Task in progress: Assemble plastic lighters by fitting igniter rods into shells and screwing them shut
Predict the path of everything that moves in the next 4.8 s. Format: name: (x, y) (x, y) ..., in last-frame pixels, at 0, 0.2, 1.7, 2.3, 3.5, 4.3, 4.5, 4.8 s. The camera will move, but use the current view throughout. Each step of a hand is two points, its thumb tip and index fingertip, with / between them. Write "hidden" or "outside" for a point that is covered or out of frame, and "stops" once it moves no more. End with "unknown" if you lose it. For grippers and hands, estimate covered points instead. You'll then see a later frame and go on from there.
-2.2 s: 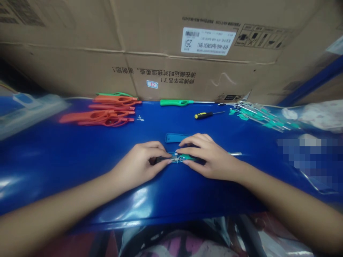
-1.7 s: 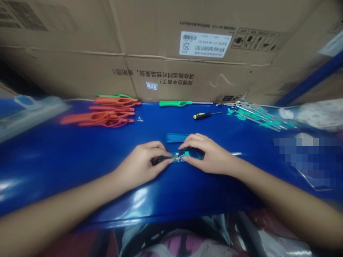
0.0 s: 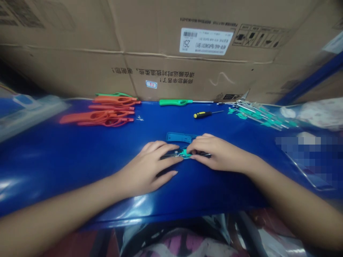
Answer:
blue lighter body with igniter rod: (183, 155) (183, 154) (182, 156) (182, 155) (180, 152) (178, 158) (179, 154) (171, 140)
blue shell cover half: (182, 138) (182, 138) (181, 152) (180, 151) (180, 150) (177, 155) (178, 151) (170, 138)
left hand: (174, 171)/(185, 160) (174, 171)/(185, 159) (170, 160)/(177, 148) (170, 160)/(175, 148) (170, 157)/(176, 150) (174, 162)/(176, 158) (172, 159)/(174, 154) (165, 142)/(166, 140)
right hand: (192, 157)/(188, 157) (195, 145)/(190, 144) (191, 145)/(185, 145) (188, 154)/(182, 145) (191, 153)/(190, 151) (188, 155)/(186, 155) (189, 154)/(191, 150) (210, 133)/(206, 123)

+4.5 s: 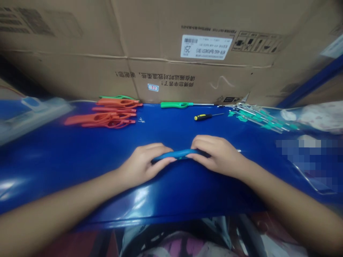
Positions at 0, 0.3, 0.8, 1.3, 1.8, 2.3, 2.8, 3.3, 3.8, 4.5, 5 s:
blue lighter body with igniter rod: (179, 156) (171, 142) (172, 149) (172, 156) (179, 153) (178, 158) (179, 159) (179, 160) (187, 160) (191, 158) (191, 158)
blue shell cover half: (178, 153) (171, 140) (171, 148) (171, 153) (179, 151) (177, 156) (179, 157) (179, 158) (187, 158) (190, 157) (190, 157)
black and yellow screwdriver: (203, 117) (203, 117) (203, 117) (203, 117) (203, 117) (200, 121) (157, 115) (152, 111) (199, 116) (208, 128) (210, 129)
small silver screw: hidden hidden hidden hidden hidden hidden hidden hidden (162, 128) (169, 146) (171, 148)
left hand: (172, 160)/(175, 155) (166, 144)/(166, 142) (169, 149)/(169, 150) (169, 156)/(170, 154) (171, 159)/(180, 151) (171, 164)/(174, 154) (169, 166)/(176, 154) (169, 167)/(176, 155) (175, 167)/(178, 154) (169, 145)/(174, 147) (171, 151)/(172, 150)
right hand: (188, 156)/(191, 152) (210, 135)/(206, 125) (195, 149)/(194, 146) (191, 160)/(191, 160) (195, 142)/(193, 136) (201, 123)/(199, 119) (153, 119)/(153, 114) (150, 111)/(153, 108) (203, 109)/(202, 110) (214, 122)/(213, 123) (216, 122)/(216, 122)

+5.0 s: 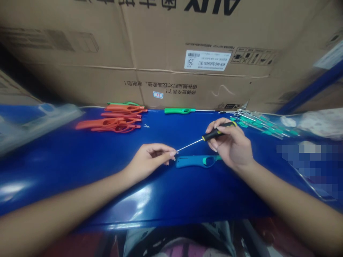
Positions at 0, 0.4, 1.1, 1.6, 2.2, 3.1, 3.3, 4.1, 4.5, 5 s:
blue lighter body with igniter rod: (195, 162) (195, 162) (195, 162) (195, 162) (194, 162) (192, 162) (191, 163) (193, 164) (203, 157) (204, 157)
blue shell cover half: (194, 161) (194, 161) (194, 161) (194, 161) (193, 161) (191, 161) (190, 161) (193, 162) (202, 156) (203, 156)
black and yellow screwdriver: (213, 134) (211, 141) (212, 141) (211, 139) (206, 139) (202, 143) (202, 143) (193, 141) (213, 135) (216, 135)
small silver screw: (176, 152) (178, 162) (178, 164) (180, 169) (180, 161) (179, 162) hidden hidden hidden hidden
left hand: (176, 155)/(177, 154) (178, 164)/(179, 164) (178, 167)/(179, 169) (180, 171)/(180, 173) (179, 171)/(186, 155) (179, 171)/(186, 158) (180, 171)/(186, 158) (182, 174)/(187, 160) (195, 167)/(199, 156) (196, 166)/(201, 155)
right hand: (218, 128)/(218, 128) (213, 134)/(213, 135) (212, 135)/(213, 136) (204, 145)/(213, 121) (198, 149)/(212, 120) (197, 155)/(204, 125) (192, 155)/(201, 126) (188, 139)/(185, 125) (209, 131)/(200, 118) (210, 137)/(204, 121)

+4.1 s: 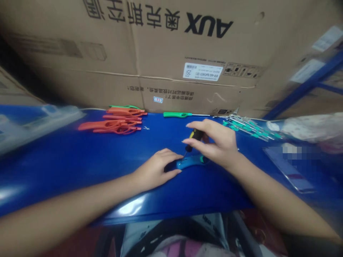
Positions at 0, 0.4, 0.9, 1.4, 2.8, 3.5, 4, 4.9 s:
blue lighter body with igniter rod: (191, 162) (199, 157) (200, 156) (199, 157) (199, 157) (199, 156) (199, 157) (196, 158)
blue shell cover half: (190, 161) (199, 155) (199, 155) (199, 156) (198, 156) (199, 155) (198, 156) (196, 156)
black and yellow screwdriver: (193, 139) (204, 135) (207, 136) (206, 137) (207, 138) (206, 136) (205, 139) (201, 140)
left hand: (180, 171)/(185, 159) (192, 165)/(195, 156) (193, 165)/(198, 155) (193, 165)/(198, 157) (193, 165)/(199, 155) (193, 165)/(199, 155) (193, 165)/(199, 156) (192, 165)/(197, 157)
right hand: (188, 139)/(185, 127) (204, 132)/(198, 121) (206, 137)/(201, 124) (207, 141)/(199, 124) (206, 138)/(201, 127) (207, 137)/(200, 124) (206, 139)/(198, 130) (203, 142)/(196, 126)

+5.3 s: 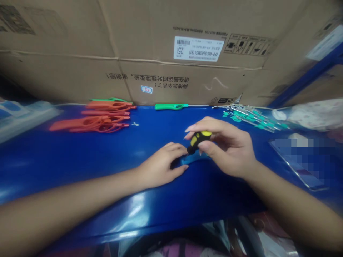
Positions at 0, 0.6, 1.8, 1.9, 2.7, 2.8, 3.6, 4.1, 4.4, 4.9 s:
blue lighter body with igniter rod: (195, 157) (195, 157) (196, 159) (195, 158) (172, 130) (171, 120) (170, 113) stops
blue shell cover half: (195, 156) (195, 156) (195, 158) (195, 157) (172, 129) (170, 118) (169, 112) stops
black and yellow screwdriver: (196, 141) (198, 134) (202, 136) (197, 135) (236, 106) (227, 111) (235, 119) (238, 123) stops
left hand: (188, 167)/(195, 156) (189, 166)/(195, 155) (189, 166)/(195, 155) (189, 166)/(195, 155) (161, 136)/(166, 128) (161, 125)/(163, 118) (143, 124)/(144, 117) (104, 125)/(100, 118) (97, 124)/(92, 126) (166, 163)/(167, 161)
right hand: (198, 143)/(189, 127) (204, 133)/(191, 118) (198, 136)/(192, 123) (201, 136)/(189, 121) (221, 104)/(223, 104) (218, 110)/(215, 109) (226, 128)/(222, 120) (209, 127)/(209, 127) (206, 130)/(206, 131) (184, 156)/(180, 144)

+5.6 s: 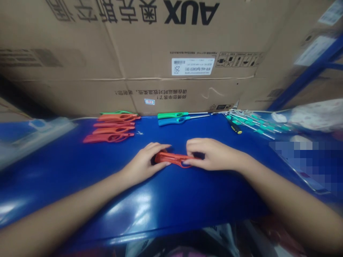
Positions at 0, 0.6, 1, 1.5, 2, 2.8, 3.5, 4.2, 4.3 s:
red shell half: (173, 156) (172, 151) (174, 155) (182, 148) (179, 148) stops
red shell half: (175, 161) (179, 172) (178, 170) (181, 165) (180, 160) stops
metal igniter rod with green collar: hidden hidden hidden hidden (255, 124) (196, 138) (194, 146) (198, 159) (198, 158)
left hand: (170, 163)/(172, 148) (166, 157)/(170, 142) (170, 167)/(177, 158) (176, 171)/(178, 151) (173, 168)/(180, 154) (176, 154)/(175, 134) (175, 156)/(177, 153) stops
right hand: (188, 161)/(194, 161) (188, 161)/(192, 161) (189, 160)/(186, 158) (226, 128)/(225, 128) (255, 128)/(252, 127) (196, 141)/(197, 141) (197, 147)/(198, 152) (203, 159)/(200, 159) (203, 160)/(201, 160)

